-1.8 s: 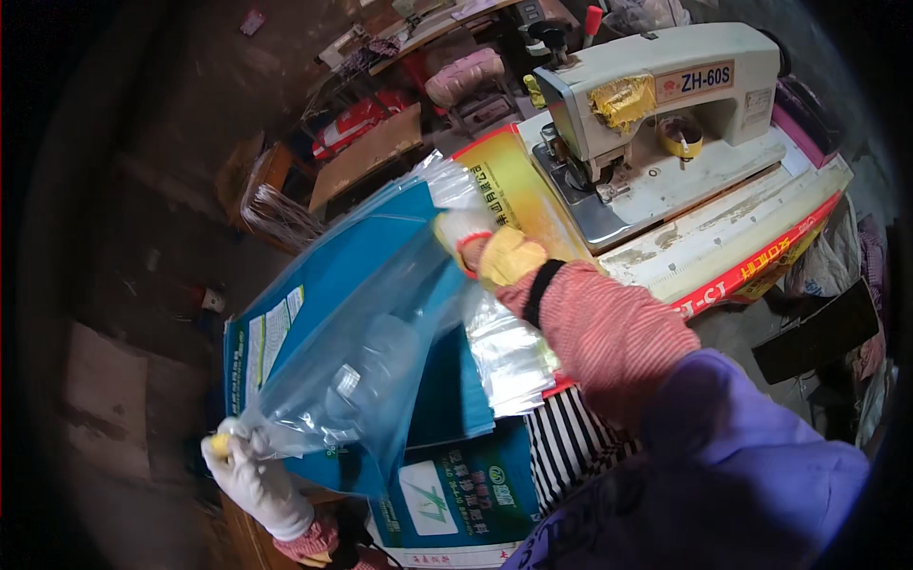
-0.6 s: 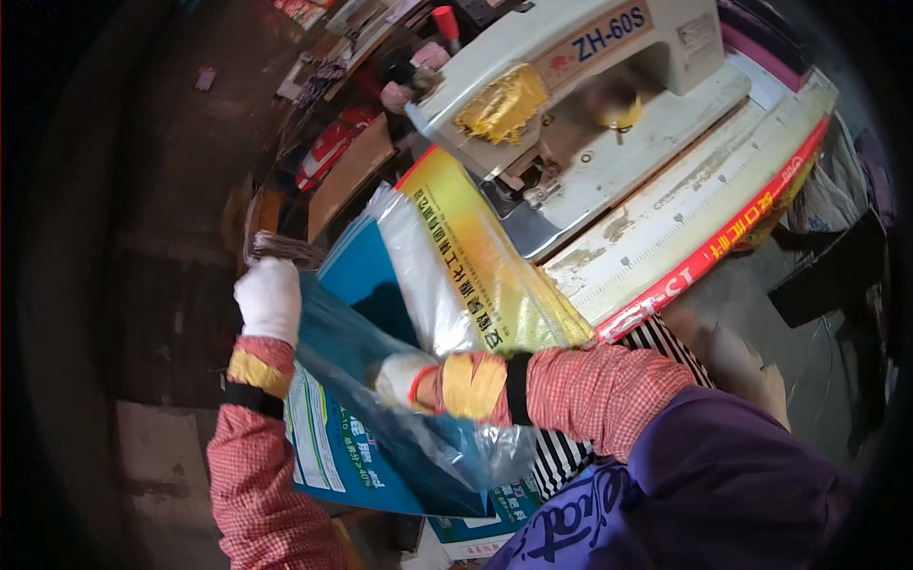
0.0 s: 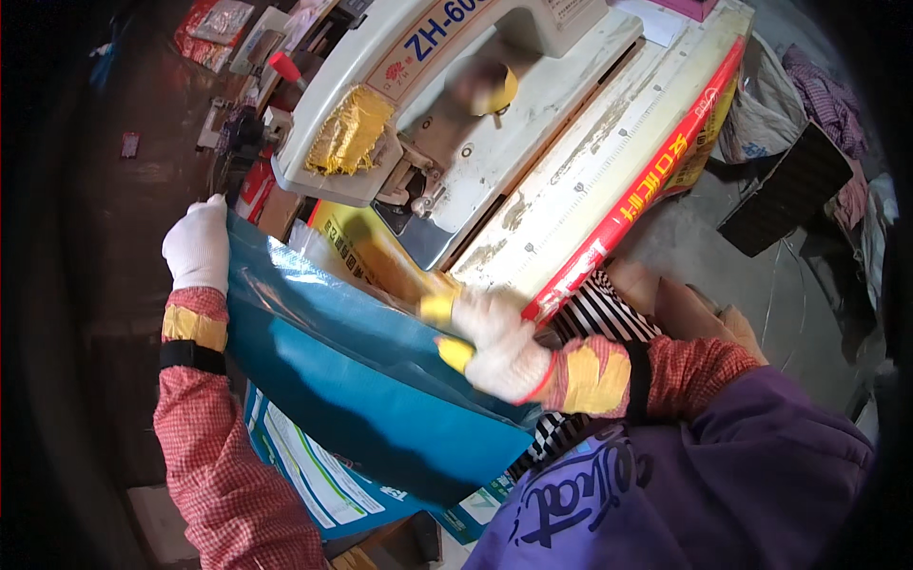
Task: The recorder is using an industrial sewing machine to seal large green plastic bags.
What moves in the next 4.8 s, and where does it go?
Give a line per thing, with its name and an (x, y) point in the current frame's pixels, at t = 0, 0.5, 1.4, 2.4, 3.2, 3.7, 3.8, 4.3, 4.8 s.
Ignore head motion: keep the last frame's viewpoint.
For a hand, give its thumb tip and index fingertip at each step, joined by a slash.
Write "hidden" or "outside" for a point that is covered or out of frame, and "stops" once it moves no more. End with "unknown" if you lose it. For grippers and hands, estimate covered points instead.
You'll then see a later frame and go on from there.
teal plastic bag with clear liner: (357, 392) (373, 396) (347, 419) (432, 371) (381, 338) (352, 295) (337, 276) (342, 344) (359, 342)
left hand: (209, 214)/(213, 208) (230, 208)/(234, 203) (227, 201)/(227, 207) (388, 241)/(387, 233) (323, 224)/(320, 213) (487, 399)/(510, 387) (462, 355)/(471, 351) (501, 516)/(490, 512) (535, 496)/(521, 489)
right hand: (434, 357)/(432, 312) (446, 353)/(455, 331) (394, 374)/(375, 354) (588, 364)/(600, 358) (438, 252)/(438, 250) (420, 261)/(424, 254) (418, 268)/(419, 259) (449, 305)/(445, 295) (438, 273)/(454, 259)

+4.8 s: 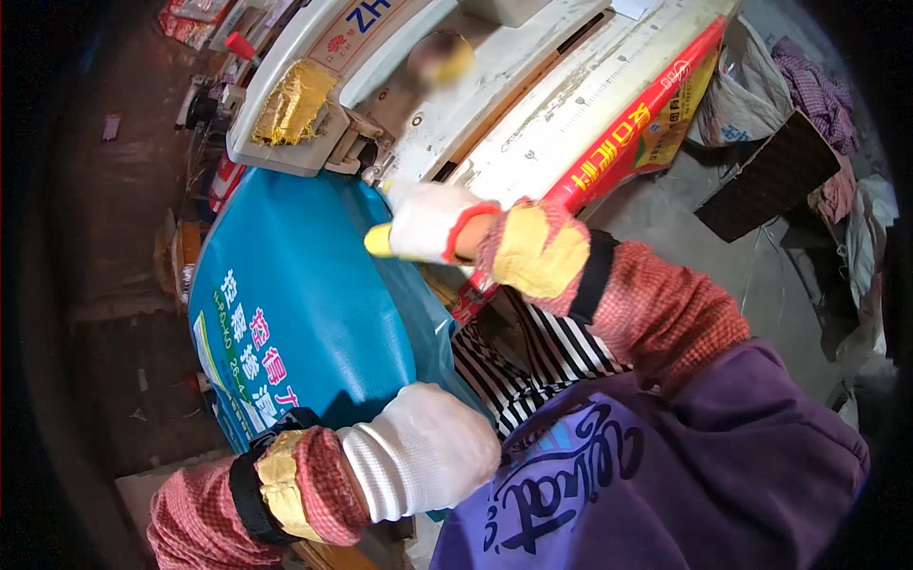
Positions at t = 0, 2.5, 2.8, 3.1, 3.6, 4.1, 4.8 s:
teal plastic bag with clear liner: (300, 306) (268, 267) (248, 259) (255, 271) (223, 310) (220, 341) (276, 373)
left hand: (473, 470)/(459, 462) (424, 350)/(427, 342) (351, 384)/(352, 366) (404, 307)/(402, 305) (306, 371)/(299, 376) (274, 392)/(226, 374) (303, 475)/(298, 468)
right hand: (383, 239)/(402, 226) (381, 250)/(381, 235) (389, 279)/(386, 277) (373, 228)/(380, 220) (348, 226)/(338, 214) (297, 280)/(287, 259) (402, 381)/(393, 381)

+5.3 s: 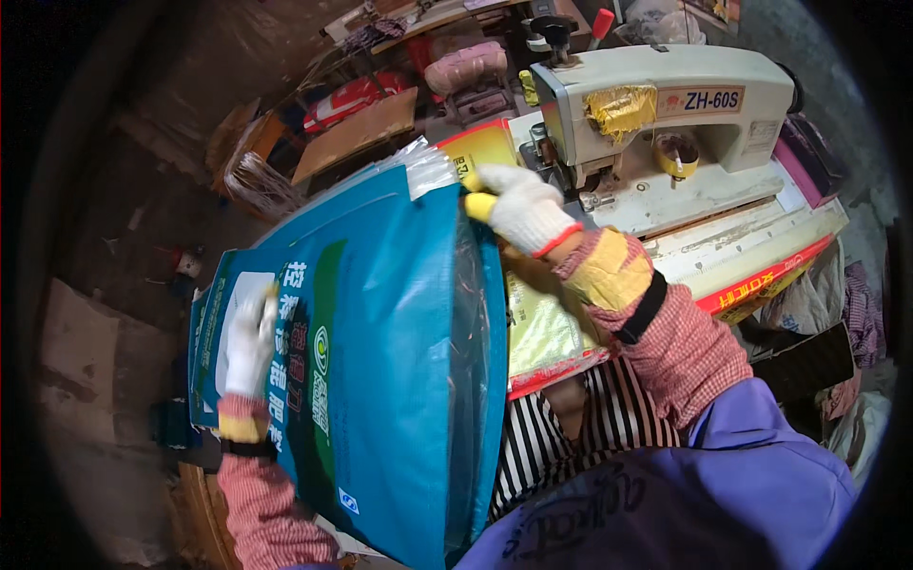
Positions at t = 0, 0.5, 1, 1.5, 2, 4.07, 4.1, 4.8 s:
teal plastic bag with clear liner: (349, 363) (398, 349) (415, 408) (399, 449) (374, 463) (418, 487) (419, 487) (407, 513)
left hand: (267, 305)/(270, 294) (368, 226)/(365, 232) (430, 275)/(421, 263) (411, 524)/(401, 508) (432, 516)/(434, 507) (517, 537)/(514, 540) (516, 537)/(515, 541) (451, 386)/(435, 369)
right hand: (465, 207)/(467, 189) (569, 305)/(568, 296) (464, 319)/(470, 312) (517, 291)/(496, 272) (529, 332)/(513, 290) (511, 451)/(496, 442) (511, 452)/(497, 444) (511, 388)/(500, 387)

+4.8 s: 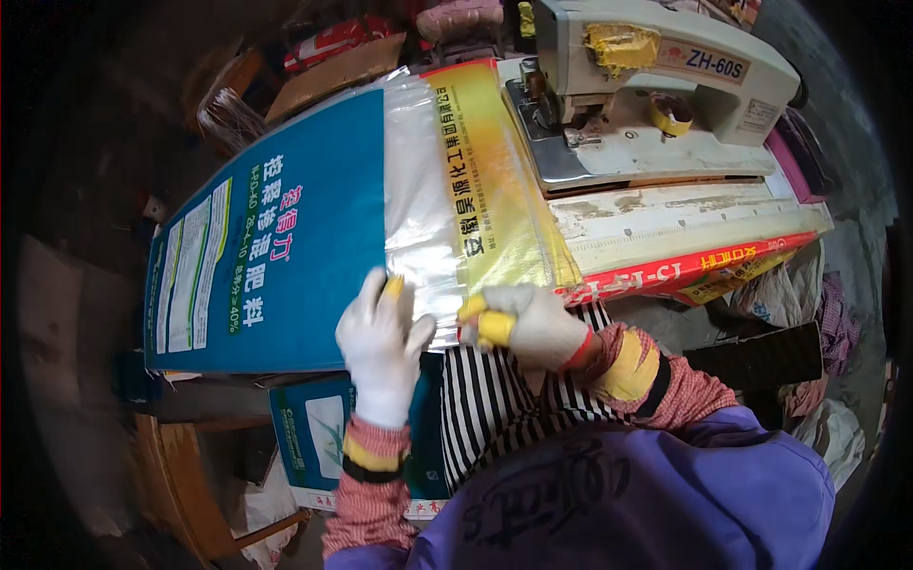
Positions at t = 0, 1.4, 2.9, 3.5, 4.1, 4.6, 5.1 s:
teal plastic bag with clear liner: (292, 249) (279, 254) (282, 302) (276, 321) (320, 259) (323, 273) (312, 285)
left hand: (409, 317)/(392, 295) (384, 295)/(374, 280) (348, 194)/(344, 136) (301, 120)/(309, 106) outside outside outside
right hand: (475, 323)/(462, 321) (360, 241)/(389, 247) (310, 227)/(303, 207) (316, 223)/(319, 231) (477, 356)/(473, 349) (560, 230)/(557, 204) (513, 248)/(511, 239)

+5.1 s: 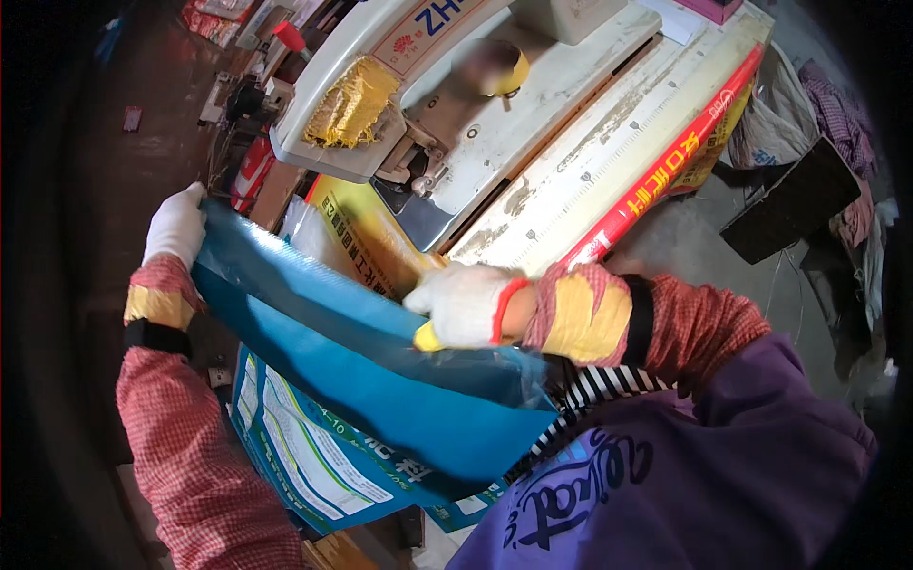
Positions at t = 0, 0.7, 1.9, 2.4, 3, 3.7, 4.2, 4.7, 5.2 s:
teal plastic bag with clear liner: (357, 392) (419, 365) (374, 307) (417, 327) (328, 296) (349, 315) (347, 310) (313, 294) (309, 276)
left hand: (197, 211)/(200, 199) (366, 203)/(371, 193) (282, 132)/(283, 123) (412, 233)/(398, 219) (376, 495)/(327, 477) (538, 437)/(519, 420) (542, 457)/(531, 453) (471, 419)/(457, 419) (484, 410)/(471, 411)
right hand: (426, 336)/(430, 318) (572, 347)/(561, 336) (433, 226)/(443, 219) (441, 225)/(426, 219) (421, 233)/(413, 225) (442, 236)/(449, 201) (462, 273)/(469, 262) (450, 235)/(456, 229) (460, 267)/(447, 272)

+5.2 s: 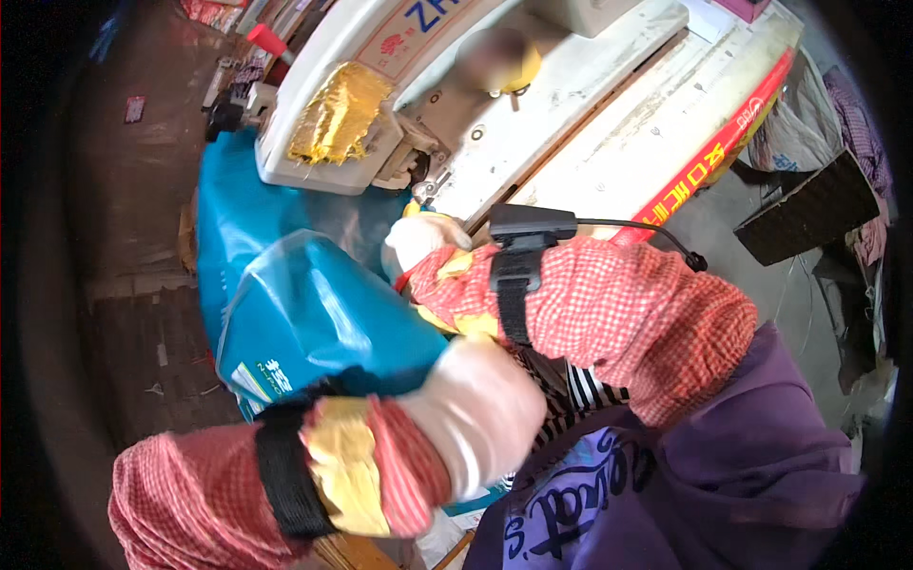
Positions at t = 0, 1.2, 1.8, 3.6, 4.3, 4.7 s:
teal plastic bag with clear liner: (307, 292) (324, 257) (299, 298) (324, 321) (320, 314) (273, 277)
left hand: (481, 435)/(468, 434) (389, 358)/(389, 334) (548, 387)/(531, 379) (430, 293)/(432, 260) (520, 416)/(476, 397) (426, 260)/(423, 256)
right hand: (463, 274)/(451, 278) (450, 236)/(442, 247) (486, 231)/(488, 234) (438, 233)/(463, 260) (457, 252)/(476, 252) (455, 268)/(460, 279)

